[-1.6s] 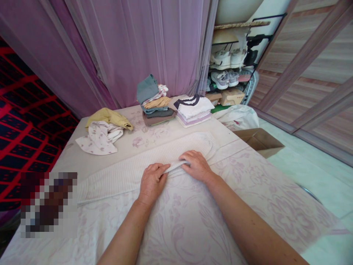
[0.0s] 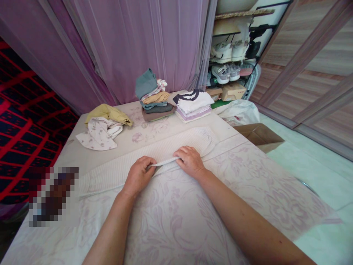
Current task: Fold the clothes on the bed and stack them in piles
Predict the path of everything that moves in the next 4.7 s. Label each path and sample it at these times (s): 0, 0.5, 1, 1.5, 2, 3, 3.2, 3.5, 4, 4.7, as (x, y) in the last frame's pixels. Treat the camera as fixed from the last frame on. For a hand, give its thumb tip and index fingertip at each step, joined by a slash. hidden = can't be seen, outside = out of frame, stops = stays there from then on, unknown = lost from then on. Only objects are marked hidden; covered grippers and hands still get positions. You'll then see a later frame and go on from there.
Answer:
left hand: (153, 167)/(156, 166) (155, 169)/(157, 166) (152, 171)/(158, 168) (148, 177)/(153, 175) (146, 177)/(151, 178) (175, 180)/(174, 162) (175, 180)/(174, 162) unknown
right hand: (176, 158)/(173, 157) (176, 159)/(173, 156) (181, 161)/(174, 162) (183, 164)/(179, 166) (177, 163)/(179, 165) (214, 143)/(209, 138) (211, 146)/(205, 142) (211, 146)/(205, 143) (207, 149)/(204, 149) (205, 149)/(198, 148)

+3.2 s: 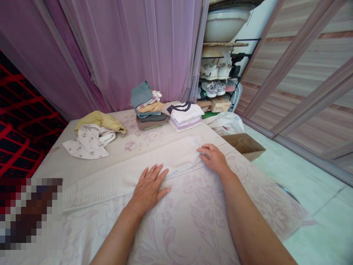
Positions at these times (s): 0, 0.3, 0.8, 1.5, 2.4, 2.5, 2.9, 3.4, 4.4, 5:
right hand: (203, 155)/(197, 151) (202, 154)/(197, 152) (199, 157)/(197, 158) (197, 157)/(191, 156) (188, 166)/(183, 166) (186, 166)/(181, 165) (185, 163)/(182, 163) (177, 164)/(178, 163) (185, 165)/(178, 167) (176, 161)/(172, 158)

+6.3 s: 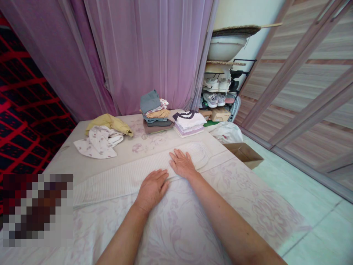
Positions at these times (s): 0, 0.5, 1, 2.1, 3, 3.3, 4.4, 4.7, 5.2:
white ribbed pants: (150, 169) (150, 168) (150, 169) (153, 169) (155, 171) (157, 170) (169, 166) (171, 163) (172, 162)
left hand: (167, 182)/(170, 175) (157, 181)/(160, 180) (143, 188)/(147, 188) (153, 198)/(154, 180) (81, 197)/(74, 195) (88, 196)/(78, 201) (136, 162)/(134, 159) (152, 164)/(150, 161) (161, 166)/(158, 162)
right hand: (170, 161)/(170, 153) (161, 165)/(161, 157) (161, 168)/(161, 160) (162, 168)/(162, 159) (149, 184)/(147, 173) (149, 187)/(145, 173) (174, 164)/(168, 162) (179, 161)/(174, 159) (176, 162)/(171, 162)

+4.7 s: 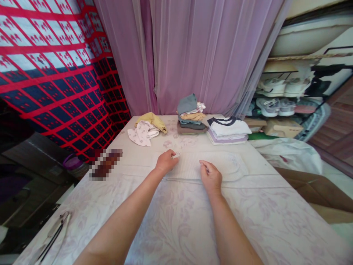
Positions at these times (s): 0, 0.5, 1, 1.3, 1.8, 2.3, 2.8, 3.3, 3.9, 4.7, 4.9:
white ribbed pants: (195, 165) (196, 164) (196, 165) (193, 165) (192, 165) (190, 166) (185, 163) (180, 166) (174, 167) stops
left hand: (176, 160)/(176, 157) (185, 164)/(182, 160) (156, 161)/(156, 154) (159, 166)/(157, 156) (160, 167)/(159, 157) (161, 170)/(160, 158) (156, 166)/(155, 152) (145, 162)/(139, 151) (126, 165)/(123, 159) (122, 167)/(123, 163) (121, 168)/(121, 161)
right hand: (203, 165)/(199, 162) (201, 166)/(196, 164) (189, 167)/(188, 163) (182, 161)/(186, 163) (186, 166)/(187, 169) (180, 165)/(184, 166) (158, 140)/(163, 134) (140, 147)/(146, 139) (151, 168)/(150, 164) (151, 155)/(151, 156) (151, 156)/(151, 156)

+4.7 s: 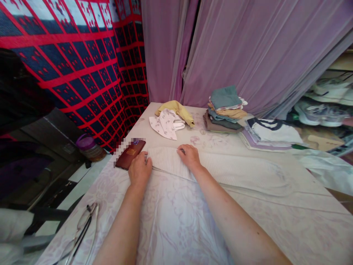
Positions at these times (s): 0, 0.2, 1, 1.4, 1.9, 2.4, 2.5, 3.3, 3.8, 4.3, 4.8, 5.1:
white ribbed pants: (210, 166) (209, 166) (209, 166) (209, 168) (209, 168) (208, 165) (210, 166) (229, 167) (232, 168) stops
left hand: (148, 158)/(148, 153) (147, 159)/(146, 151) (163, 163)/(159, 153) (159, 158)/(157, 152) (154, 161)/(144, 161) (156, 155)/(148, 148) (160, 154)/(152, 147) (208, 164)/(207, 156) (207, 155)/(205, 150) (201, 157)/(201, 151) (192, 162)/(189, 152) (188, 153)/(188, 147)

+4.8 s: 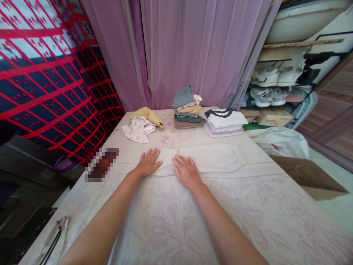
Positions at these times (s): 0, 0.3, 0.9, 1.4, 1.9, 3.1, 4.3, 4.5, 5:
white ribbed pants: (192, 159) (192, 159) (194, 157) (192, 159) (189, 158) (182, 156) stops
left hand: (160, 161)/(160, 152) (155, 153)/(157, 148) (178, 160)/(178, 152) (209, 171)/(207, 160) (211, 172)/(209, 162) (180, 157)/(182, 151) (158, 168)/(168, 162) (155, 169)/(166, 162) (168, 160)/(168, 155)
right hand: (174, 167)/(171, 160) (174, 167)/(171, 160) (234, 154)/(243, 149) (234, 156)/(237, 164) (216, 143)/(220, 143) (196, 151)/(195, 149) (206, 160)/(210, 165) (207, 161)/(209, 165) (205, 159)/(208, 159)

